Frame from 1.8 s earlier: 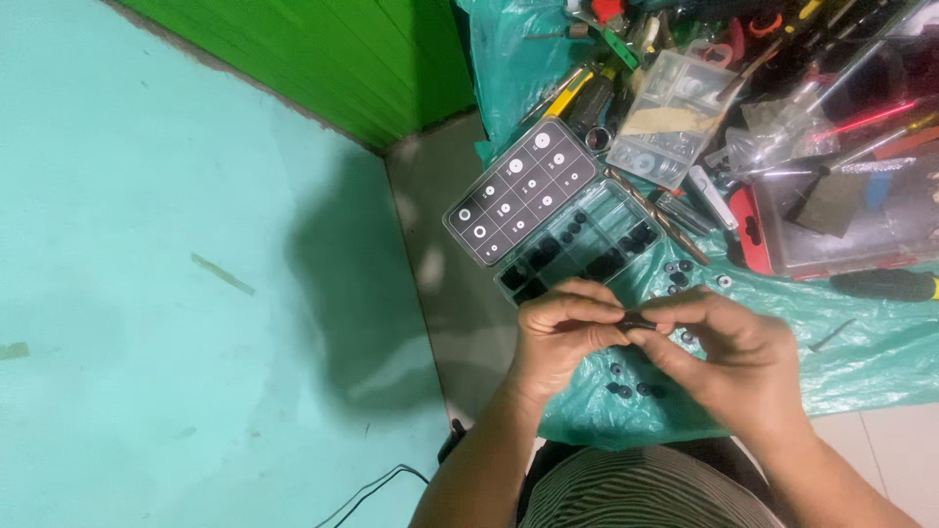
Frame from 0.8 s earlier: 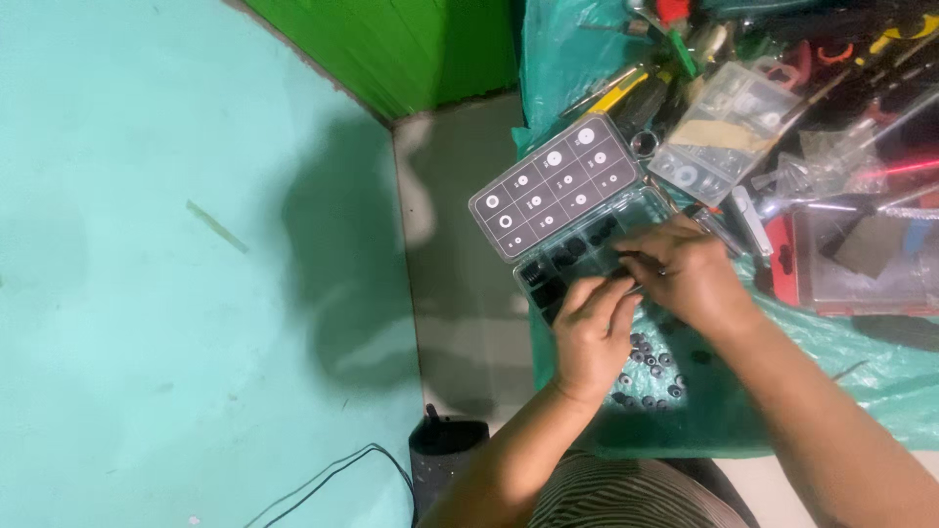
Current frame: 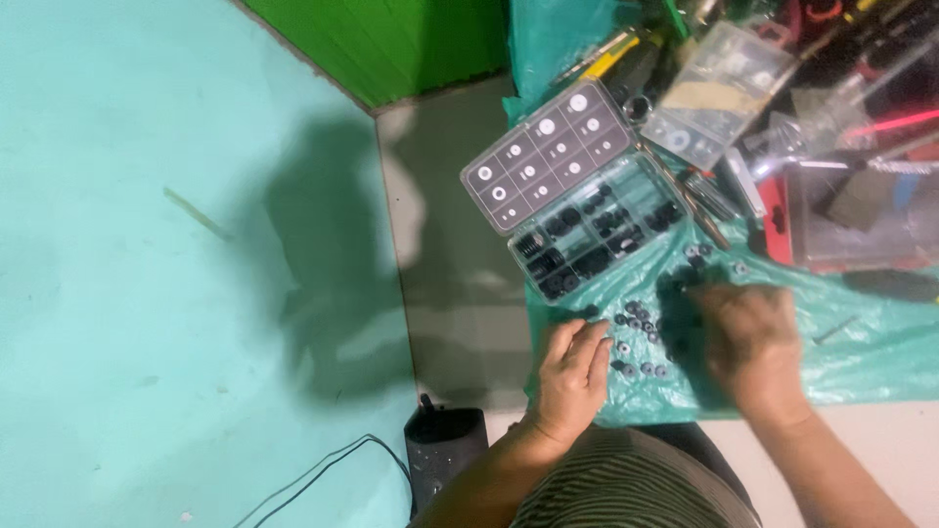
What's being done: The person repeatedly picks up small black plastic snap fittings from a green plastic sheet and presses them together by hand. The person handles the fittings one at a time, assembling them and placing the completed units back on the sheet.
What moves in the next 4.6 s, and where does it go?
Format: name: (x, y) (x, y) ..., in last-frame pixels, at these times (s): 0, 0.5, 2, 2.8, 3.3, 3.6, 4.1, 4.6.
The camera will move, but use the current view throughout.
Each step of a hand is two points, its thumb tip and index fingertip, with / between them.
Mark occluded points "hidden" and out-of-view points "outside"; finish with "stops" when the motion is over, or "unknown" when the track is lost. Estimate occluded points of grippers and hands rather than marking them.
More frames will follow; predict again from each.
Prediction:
small black round fitting: hidden hidden (688, 327) (703, 312) (713, 302) (721, 296) (729, 283) (739, 287)
left hand: (606, 341)/(603, 322) (621, 347)/(618, 327) (653, 322)/(652, 316) (628, 289)/(632, 274) (613, 247)/(617, 245) (635, 229)/(633, 228) (650, 213)/(648, 219) (650, 212)/(651, 216)
right hand: (723, 323)/(695, 292) (715, 359)/(699, 337) (692, 332)/(695, 314) (708, 327)/(713, 311) (716, 315)/(718, 296) (724, 311)/(728, 290) (744, 294)/(730, 281) (755, 298)/(738, 285)

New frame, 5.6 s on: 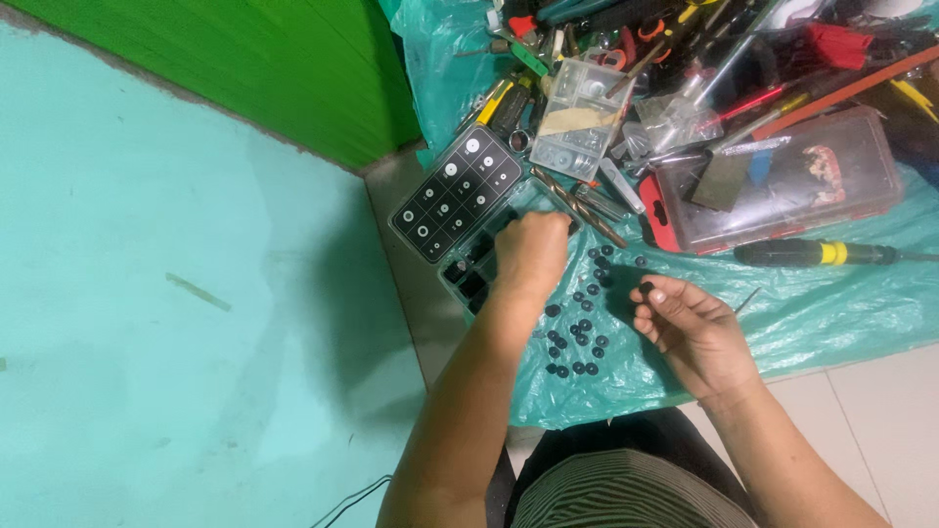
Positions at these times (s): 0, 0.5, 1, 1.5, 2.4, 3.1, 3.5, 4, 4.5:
small black round fitting: (646, 287) (639, 285) (588, 243) (584, 240) (613, 301) (602, 311) (595, 311) (591, 316) (590, 307)
left hand: (556, 228)/(564, 231) (553, 229)/(556, 236) (555, 227)/(556, 234) (574, 238)/(571, 232) (594, 307)/(595, 291) (581, 317)/(591, 302) (575, 318)/(587, 306) (566, 309)/(585, 305) (569, 301)/(584, 298)
right hand: (658, 295)/(647, 284) (652, 292)/(640, 281) (592, 249)/(591, 238) (590, 251)/(591, 237) (619, 316)/(622, 289) (607, 325)/(611, 301) (601, 326)/(605, 302) (595, 335)/(591, 298) (588, 326)/(588, 291)

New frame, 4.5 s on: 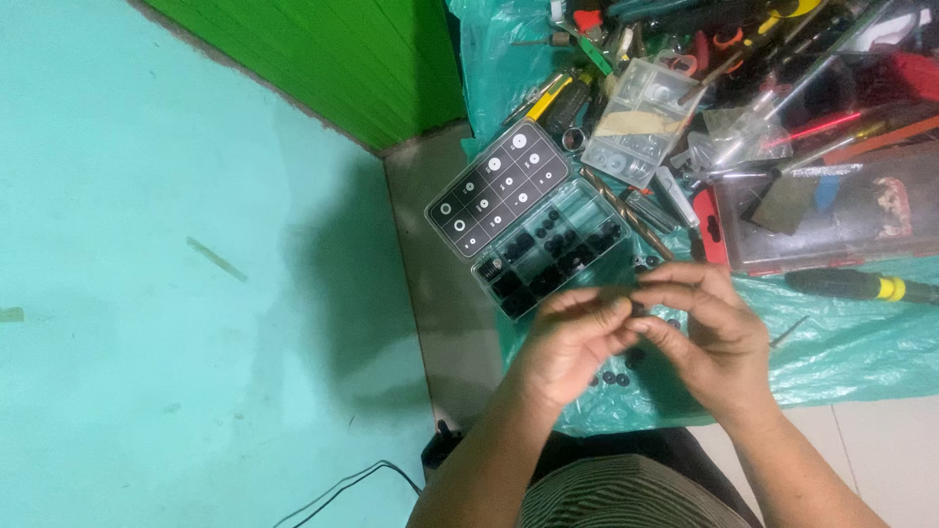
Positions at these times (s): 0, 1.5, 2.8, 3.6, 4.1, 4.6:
small black round fitting: hidden (584, 316) (638, 355) (645, 357) (623, 357) (608, 337)
left hand: (614, 300)/(630, 298) (587, 323)/(578, 305) (635, 362)/(638, 337) (649, 371)/(646, 344) (622, 371)/(630, 350) (596, 342)/(604, 322)
right hand: (635, 328)/(641, 293) (666, 335)/(666, 315) (660, 355)/(657, 328) (671, 357)/(654, 342) (665, 379)/(641, 357) (649, 358)/(644, 346)

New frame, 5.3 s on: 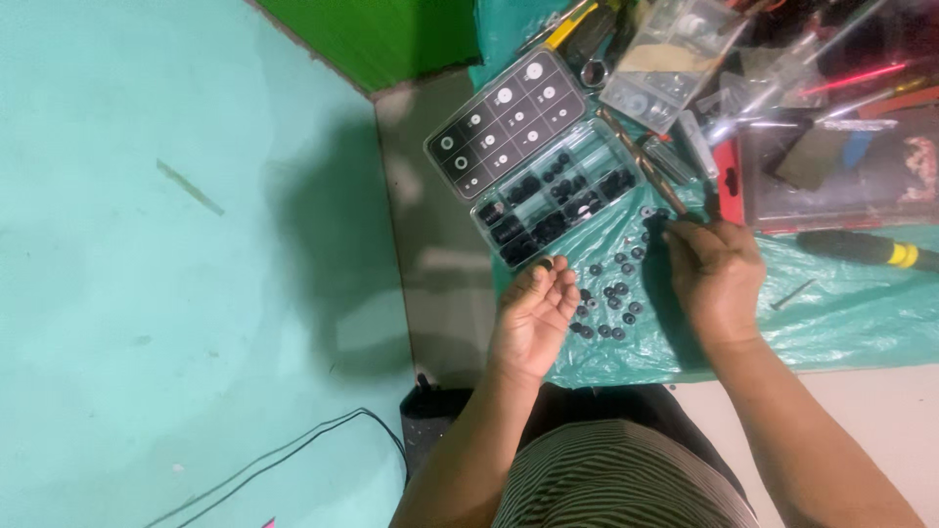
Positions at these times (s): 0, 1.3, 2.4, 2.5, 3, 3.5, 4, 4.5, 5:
small black round fitting: (546, 264) (565, 279) (621, 303) (623, 305) (621, 326) (559, 326) (542, 308) (582, 310) (615, 329)
small black round fitting: hidden hidden hidden hidden hidden hidden hidden (614, 297) (621, 329)
left hand: (541, 274)/(546, 268) (562, 288)/(568, 280) (607, 308)/(618, 299) (608, 311)/(620, 300) (608, 339)/(615, 320) (554, 334)/(554, 328) (539, 315)/(542, 312) (573, 313)/(578, 307) (600, 336)/(609, 322)
right hand: (671, 235)/(675, 223) (626, 309)/(628, 298) (632, 321)/(650, 287) (634, 326)/(650, 291) (629, 338)/(639, 315) (652, 308)/(647, 299) (661, 280)/(658, 275) (623, 313)/(628, 290) (627, 343)/(624, 319)

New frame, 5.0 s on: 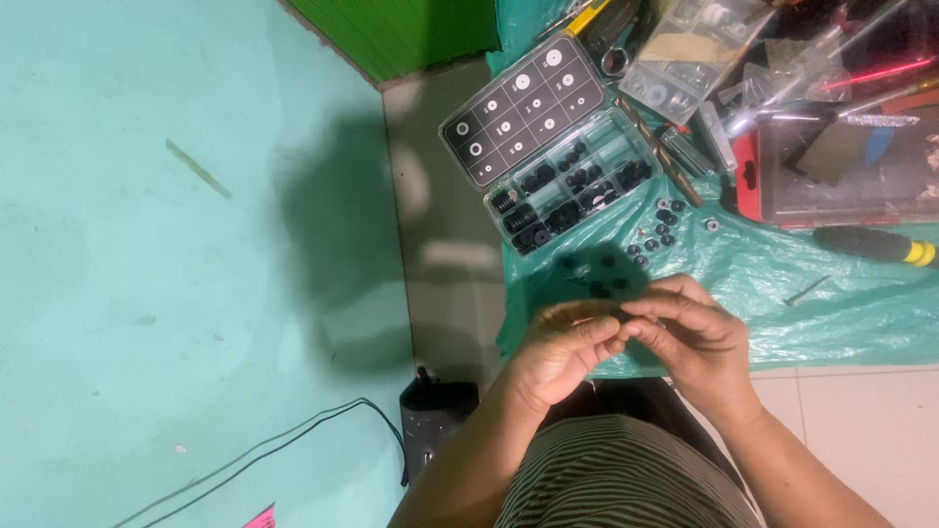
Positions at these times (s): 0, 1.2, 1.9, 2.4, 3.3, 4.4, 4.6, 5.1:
small black round fitting: (619, 315) (593, 294) (648, 295) (659, 311) (634, 328) (606, 274) (603, 270) (584, 262)
left hand: (604, 322)/(614, 309) (588, 304)/(591, 297) (634, 306)/(644, 287) (652, 324)/(657, 297) (629, 342)/(639, 327) (603, 282)/(608, 280) (598, 277)/(602, 275) (581, 270)/(584, 265)
right hand: (631, 330)/(629, 306) (657, 252)/(651, 238) (659, 311)/(663, 282) (674, 327)/(677, 302) (648, 348)/(646, 327) (682, 230)/(685, 212) (650, 245)/(656, 226) (658, 241)/(658, 204)

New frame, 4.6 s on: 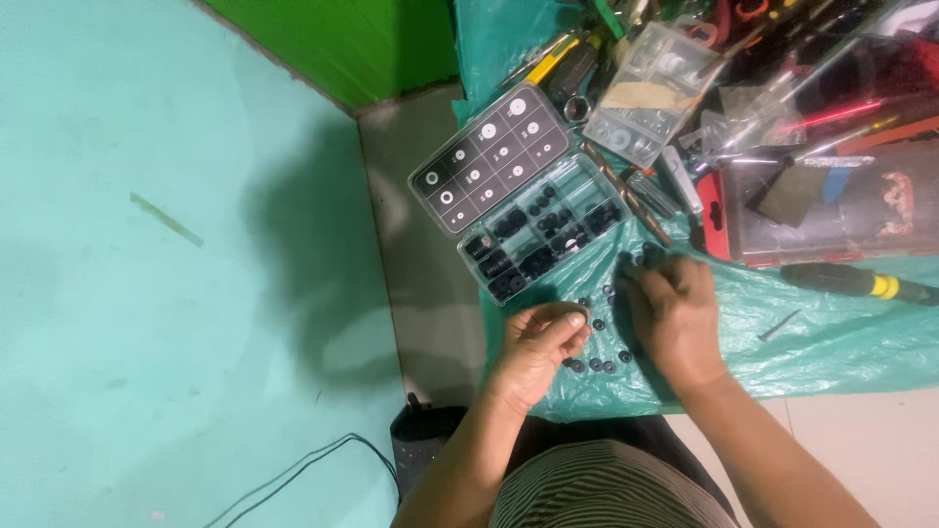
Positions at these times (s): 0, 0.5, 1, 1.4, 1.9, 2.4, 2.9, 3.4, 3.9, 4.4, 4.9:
small black round fitting: (582, 312) (563, 305) (600, 218) hidden hidden hidden hidden hidden hidden hidden hidden
left hand: (578, 320)/(581, 317) (560, 314)/(563, 308) (609, 221)/(602, 206) (597, 220)/(597, 191) (576, 260)/(587, 227) (585, 232)/(602, 199) (577, 241)/(597, 217) (571, 338)/(570, 320) (556, 326)/(560, 316) (551, 310)/(546, 293) (585, 327)/(587, 311)
right hand: (627, 285)/(631, 268) (634, 282)/(631, 247) (656, 307)/(651, 282) (665, 308)/(665, 282) (669, 313)/(658, 288) (664, 315)/(655, 293) (668, 320)/(657, 296) (643, 332)/(639, 315) (609, 326)/(606, 315) (621, 326)/(616, 310) (623, 325)/(621, 308)

